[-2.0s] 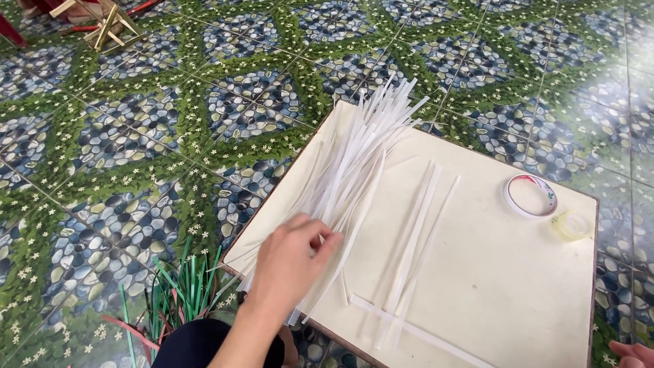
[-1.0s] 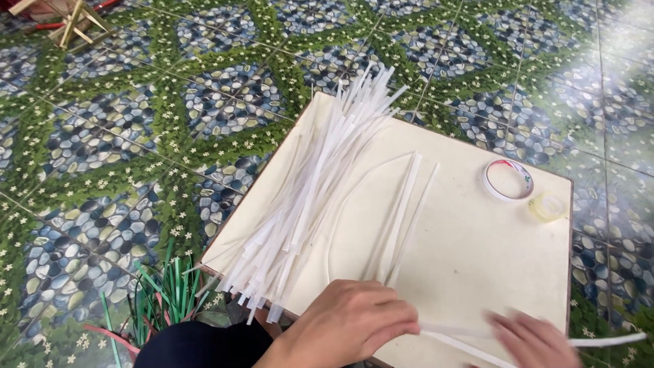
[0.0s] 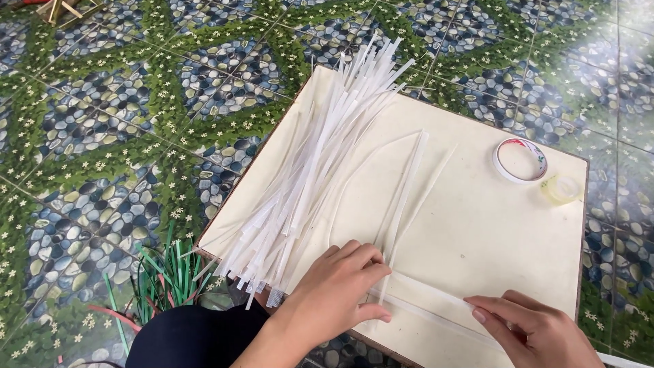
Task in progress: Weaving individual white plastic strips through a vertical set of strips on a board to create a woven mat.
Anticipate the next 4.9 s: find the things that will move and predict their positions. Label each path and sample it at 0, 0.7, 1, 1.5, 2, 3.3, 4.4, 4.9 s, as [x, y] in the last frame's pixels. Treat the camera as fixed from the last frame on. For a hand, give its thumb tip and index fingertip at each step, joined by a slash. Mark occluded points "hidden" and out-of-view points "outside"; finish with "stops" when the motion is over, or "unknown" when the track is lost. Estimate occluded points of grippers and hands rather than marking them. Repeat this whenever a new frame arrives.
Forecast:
white plastic strip: [516, 319] [521, 324] [524, 325] [519, 310] [532, 300] [490, 287] [469, 312] [471, 304]
left hand: [387, 318]/[381, 283] [388, 316]/[389, 281] [386, 314]/[390, 282] [386, 315]/[386, 276] [386, 316]/[385, 274] [385, 316]/[379, 276] [355, 291]/[368, 269] [361, 286]/[368, 272]
right hand: [481, 315]/[468, 306] [489, 317]/[475, 309] [492, 322]/[479, 319] [491, 301]/[479, 296] [508, 293]/[502, 292] [431, 266]/[426, 270] [427, 311]/[414, 286] [443, 298]/[424, 286]

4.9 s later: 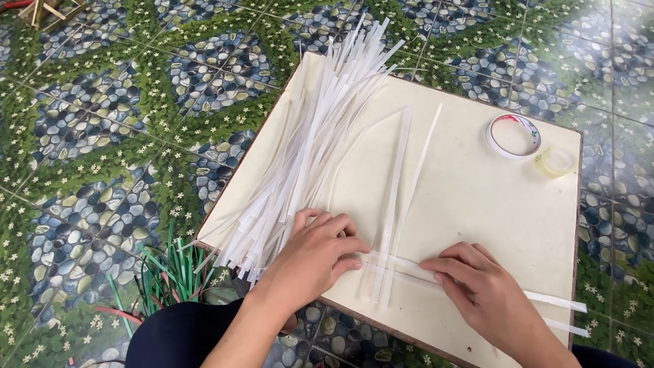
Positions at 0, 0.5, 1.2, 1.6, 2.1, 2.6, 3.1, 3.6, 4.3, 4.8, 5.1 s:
white plastic strip: hidden hidden hidden hidden hidden hidden [301, 148] [551, 200] [518, 141] [500, 145] [499, 145]
white plastic strip: [468, 295] [469, 298] [470, 300] [467, 300] [467, 301] [456, 290] [459, 291] [466, 295] stops
left hand: [360, 268]/[366, 254] [362, 264]/[363, 256] [375, 278]/[374, 243] [373, 285]/[377, 245] [376, 283]/[377, 247] [321, 200]/[307, 192] [298, 185]/[291, 199] [423, 290]/[422, 290] [382, 271]/[387, 246] [382, 271]/[386, 250] [382, 271]/[383, 251]
right hand: [441, 275]/[422, 265] [431, 279]/[415, 268] [417, 286]/[419, 267] [388, 288]/[396, 250] [384, 288]/[396, 249] [392, 281]/[405, 250] [409, 272]/[412, 255] [441, 276]/[423, 275] [440, 225]/[437, 236] [439, 231]/[435, 240] [435, 233]/[436, 241]

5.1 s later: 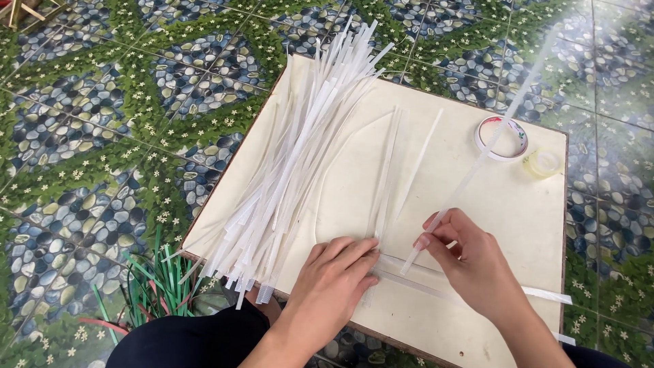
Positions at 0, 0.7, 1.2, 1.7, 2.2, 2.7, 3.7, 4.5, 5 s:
white plastic strip: [488, 148] [510, 154] [513, 181] [508, 156] [465, 205] [387, 220] [399, 212] stops
white plastic strip: [458, 302] [458, 302] [458, 302] [458, 302] [461, 321] [477, 328] [468, 325] stops
right hand: [427, 238]/[428, 245] [462, 260]/[466, 258] [473, 274]/[485, 281] [456, 255]/[463, 265] [450, 285]/[459, 292] [394, 268]/[409, 280] [380, 294]/[398, 235] [374, 292]/[396, 226] [375, 288]/[395, 225]

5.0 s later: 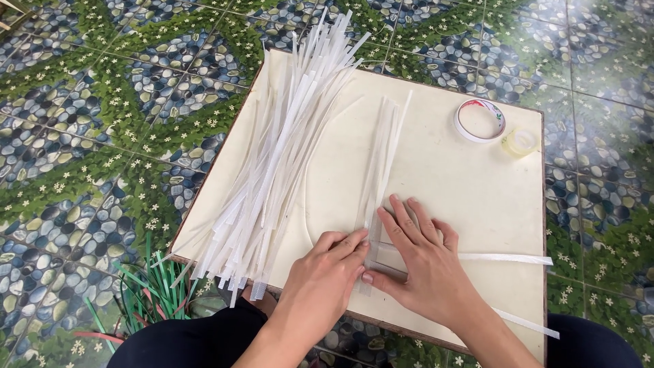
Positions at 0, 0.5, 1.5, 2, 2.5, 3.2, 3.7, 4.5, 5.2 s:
left hand: [359, 269]/[364, 248] [356, 271]/[364, 248] [367, 275]/[366, 245] [368, 274]/[367, 245] [368, 274]/[367, 245] [360, 270]/[365, 250] [356, 272]/[365, 250] [357, 269]/[366, 244] [348, 272]/[363, 210]

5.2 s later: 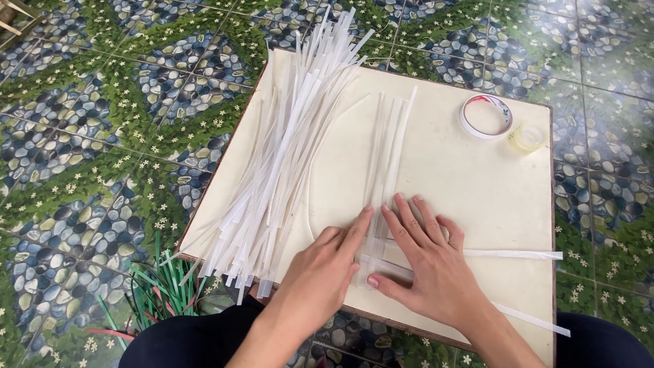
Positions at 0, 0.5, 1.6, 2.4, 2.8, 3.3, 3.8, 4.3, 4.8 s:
white plastic strip: [454, 252] [453, 252] [459, 255] [461, 264] [459, 266] [457, 265] stops
white plastic strip: [457, 292] [456, 296] [457, 277] [459, 281] stops
left hand: [354, 270]/[368, 208] [347, 259]/[353, 209] [346, 257]/[356, 221] [360, 265]/[371, 224] [363, 267]/[372, 224] [335, 236]/[342, 211] [269, 193]/[268, 190] [274, 190]/[269, 191] [269, 177]/[265, 180]
right hand: [369, 279]/[383, 211] [393, 268]/[401, 236] [390, 268]/[391, 248] [388, 269]/[390, 253] [389, 270]/[392, 252] [403, 267]/[399, 249] stops

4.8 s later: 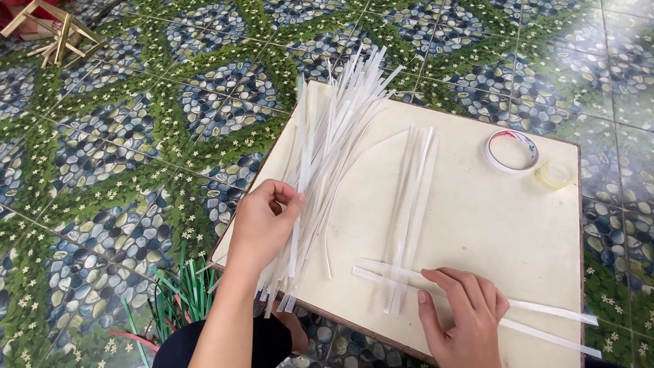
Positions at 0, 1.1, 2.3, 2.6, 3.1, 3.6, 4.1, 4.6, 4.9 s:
white plastic strip: [475, 292] [475, 292] [483, 296] [482, 294] [490, 302] [484, 316] [486, 310] [483, 294] [482, 289]
white plastic strip: [301, 189] [448, 198] [508, 143] [517, 150] [468, 198] [481, 197] [423, 214] [423, 210] [431, 215]
white plastic strip: [473, 312] [473, 312] [473, 312] [473, 312] [473, 312] [487, 323] [486, 312] [482, 297] [483, 301]
left hand: [300, 197]/[297, 200] [398, 257]/[417, 250] [413, 295]/[411, 270] [413, 291]/[412, 271] [414, 291]/[412, 271] [413, 290]/[412, 271] [415, 291]/[413, 269] [402, 295]/[411, 267] [399, 304]/[411, 267]
right hand: [427, 294]/[424, 278] [455, 303]/[450, 313] [453, 254]/[452, 253] [467, 259]/[471, 262] [477, 274]/[472, 279] [442, 284]/[444, 286] [457, 307]/[460, 305] [434, 309]/[429, 269] [405, 312]/[416, 274]

